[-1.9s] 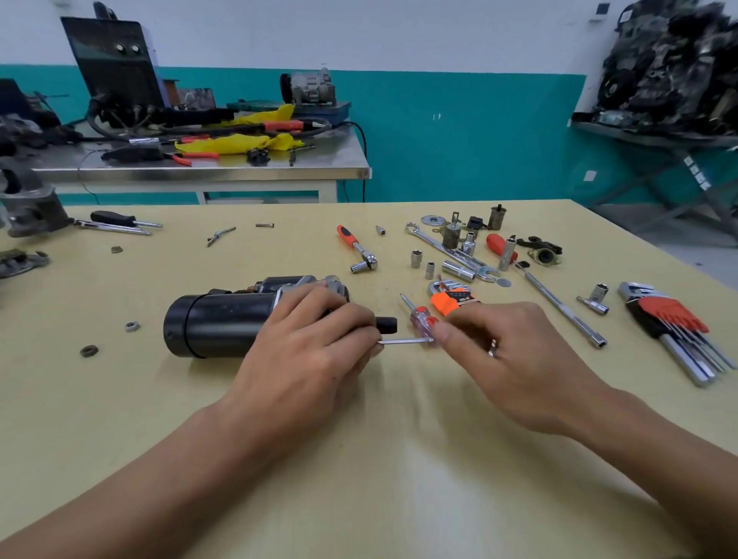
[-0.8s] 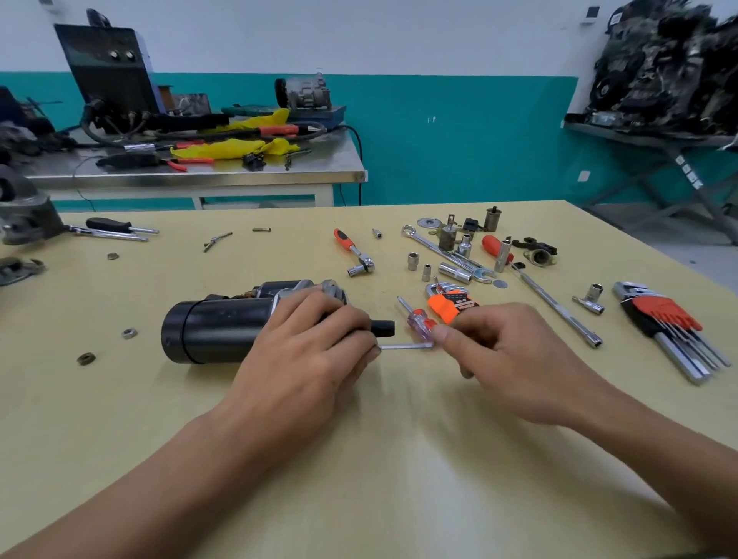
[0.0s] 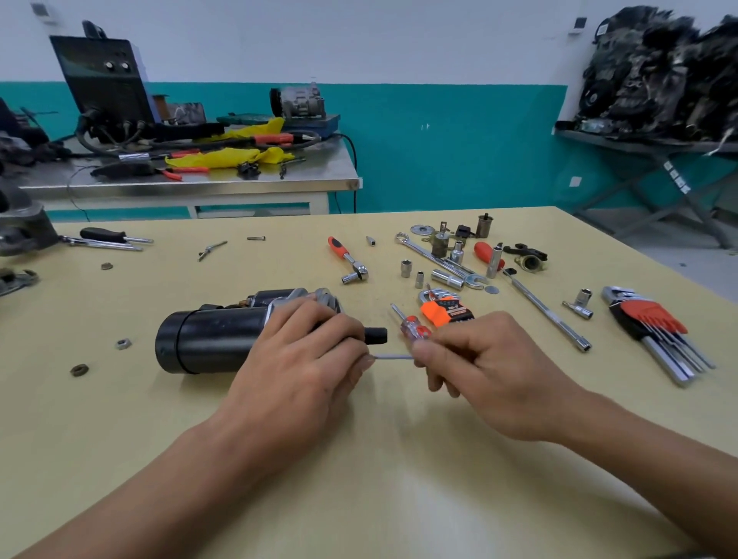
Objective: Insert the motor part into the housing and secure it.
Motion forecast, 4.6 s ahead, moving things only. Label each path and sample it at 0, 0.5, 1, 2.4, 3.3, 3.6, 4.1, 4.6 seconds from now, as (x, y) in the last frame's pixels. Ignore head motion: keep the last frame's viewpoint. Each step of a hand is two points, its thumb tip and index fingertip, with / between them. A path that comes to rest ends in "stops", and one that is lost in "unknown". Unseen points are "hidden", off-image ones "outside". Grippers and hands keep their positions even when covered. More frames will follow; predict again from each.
black and silver starter motor: (244, 337) (246, 335) (245, 337) (248, 337) (247, 336) (250, 333) (250, 332) (272, 342)
silver L-shaped hex key: (395, 357) (392, 353) (395, 356) (397, 356) (389, 356) (390, 357) (389, 356) (376, 358)
left hand: (367, 344)/(354, 347) (368, 342)/(357, 346) (367, 346)/(358, 348) (371, 348)/(363, 347) (369, 344)/(357, 345) (372, 344)/(354, 346) (376, 349)/(362, 343) (311, 400)/(294, 273)
right hand: (410, 342)/(429, 380) (403, 344)/(427, 391) (413, 370)/(421, 369) (419, 378)/(429, 357) (405, 345)/(418, 383) (401, 341)/(416, 394) (400, 339)/(416, 399) (402, 355)/(421, 393)

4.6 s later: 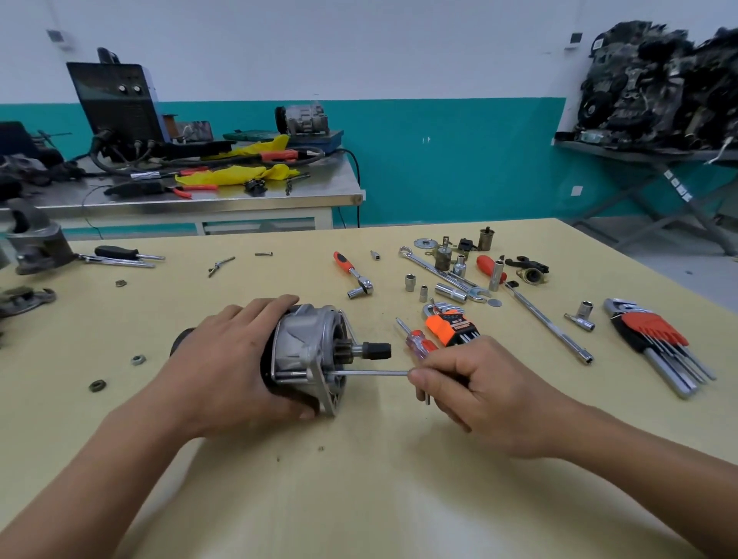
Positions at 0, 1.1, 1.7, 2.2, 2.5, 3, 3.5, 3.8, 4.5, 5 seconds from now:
black and silver starter motor: (283, 357) (205, 306) (227, 305) (250, 312) (255, 310) stops
silver L-shaped hex key: (383, 372) hidden hidden (381, 296) stops
long silver L-shaped hex key: hidden (324, 317) (333, 318) (351, 206) (337, 176) (335, 179) (332, 168) (329, 170) (330, 176) (329, 162)
left hand: (320, 414)/(303, 291) (235, 306)/(228, 271) (229, 304)/(255, 260) (232, 310)/(267, 265) (231, 308)/(270, 268) (230, 308)/(271, 269) (226, 312)/(269, 272) (229, 308)/(269, 267) (234, 308)/(275, 265) (234, 308)/(274, 266)
right hand: (408, 370)/(427, 407) (405, 261)/(413, 287) (340, 333)/(360, 321) (350, 246)/(365, 258) (349, 218)/(340, 231) (353, 221)/(341, 238) (339, 222)/(347, 237) (330, 216)/(338, 235) (343, 214)/(341, 178) (351, 202)/(336, 191)

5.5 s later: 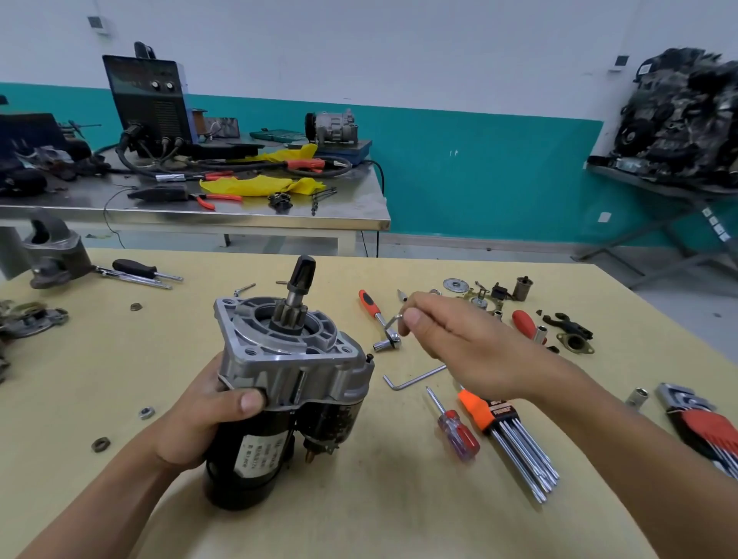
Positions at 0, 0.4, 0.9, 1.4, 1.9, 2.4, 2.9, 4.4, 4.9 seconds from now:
black and silver starter motor: (280, 395) (280, 396) (281, 398) (290, 412) (293, 418) (293, 415) (295, 414) (283, 401) (284, 402)
long silver L-shaped hex key: (398, 316) (379, 338) (380, 341) (434, 358) (403, 378) (402, 379) (449, 385) (407, 316) (403, 321)
left hand: (255, 397)/(301, 346) (257, 398)/(305, 345) (261, 396)/(310, 348) (288, 426)/(329, 350) (288, 428)/(334, 351) (285, 428)/(332, 355) (295, 424)/(331, 356) (262, 404)/(314, 353) (263, 406)/(313, 354)
right hand: (405, 310)/(404, 339) (384, 327)/(384, 347) (383, 335)/(374, 333) (379, 324)/(396, 355) (407, 365)/(398, 366) (410, 369)/(395, 370) (408, 334)/(416, 362) (421, 258)/(392, 274) (417, 268)/(417, 254)

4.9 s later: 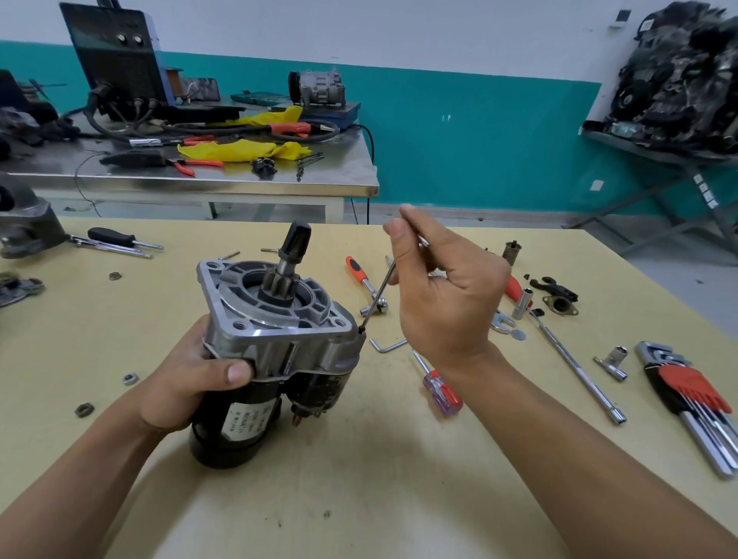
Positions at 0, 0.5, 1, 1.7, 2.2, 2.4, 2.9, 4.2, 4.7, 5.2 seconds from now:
long silver L-shaped hex key: (386, 280) (371, 274) (391, 276) (385, 275) (372, 274) (377, 270) (389, 277) (357, 211) (375, 267) (379, 269)
right hand: (400, 224)/(400, 210) (388, 217)/(370, 214) (394, 209)/(387, 238) (393, 203)/(409, 234) (362, 215)/(366, 233) (397, 212)/(370, 228) (388, 214)/(376, 221) (373, 222)/(366, 207) (387, 211)/(374, 210) (386, 201)/(369, 218)

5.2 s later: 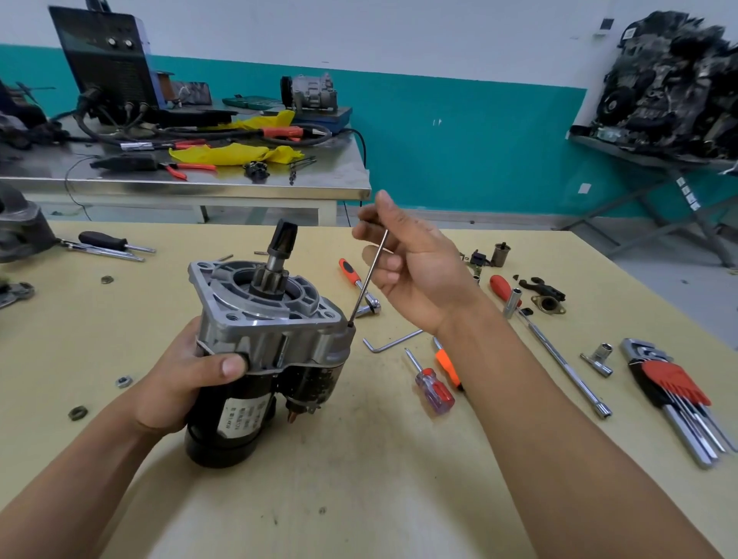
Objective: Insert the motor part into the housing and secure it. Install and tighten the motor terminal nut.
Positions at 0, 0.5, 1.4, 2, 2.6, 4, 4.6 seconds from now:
long silver L-shaped hex key: (371, 270) (366, 269) (352, 264) (363, 263) stops
right hand: (377, 203)/(361, 220) (372, 210)/(384, 220) (372, 204)/(338, 220) (335, 222)/(338, 243) (388, 190)/(350, 225) (370, 203)/(384, 221) (377, 200)/(385, 226)

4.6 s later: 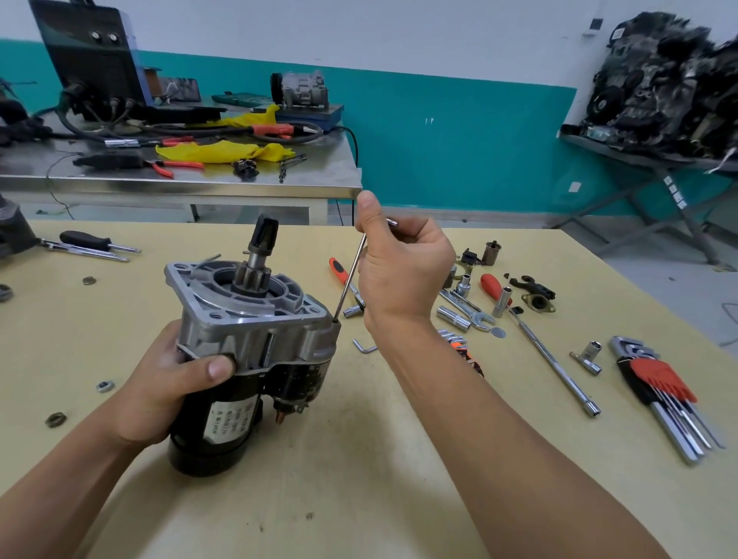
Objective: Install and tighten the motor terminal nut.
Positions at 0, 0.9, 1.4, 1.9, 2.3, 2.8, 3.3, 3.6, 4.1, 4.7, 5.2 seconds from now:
black and silver starter motor: (242, 360) (230, 359) (201, 355) (246, 311) (286, 287) (280, 306) (283, 291) (271, 288) (270, 293) (326, 303) (320, 294)
long silver L-shaped hex key: (353, 267) (363, 314) (302, 405) stops
dark hex nut: (55, 420) (55, 420) (55, 420) (55, 420) (55, 420) hidden hidden hidden (57, 412) (346, 248) (340, 263)
left hand: (218, 363)/(259, 312) (220, 344)/(253, 323) (174, 284)/(232, 305) (220, 299)/(271, 385) (259, 269)/(219, 306) (285, 265)/(288, 258) (283, 290)/(288, 290) (210, 256)/(204, 233) (66, 426)/(71, 402) (351, 228)/(356, 229) (344, 241)/(343, 248)
right hand: (364, 199)/(373, 225) (356, 248)/(375, 262) (265, 342)/(248, 256) (277, 360)/(293, 298) (287, 323)/(300, 289) (269, 317)/(284, 277) (278, 316)/(287, 286) (274, 311)/(296, 277) (272, 324)/(291, 287) (294, 313)/(314, 284) (279, 320)/(309, 300)

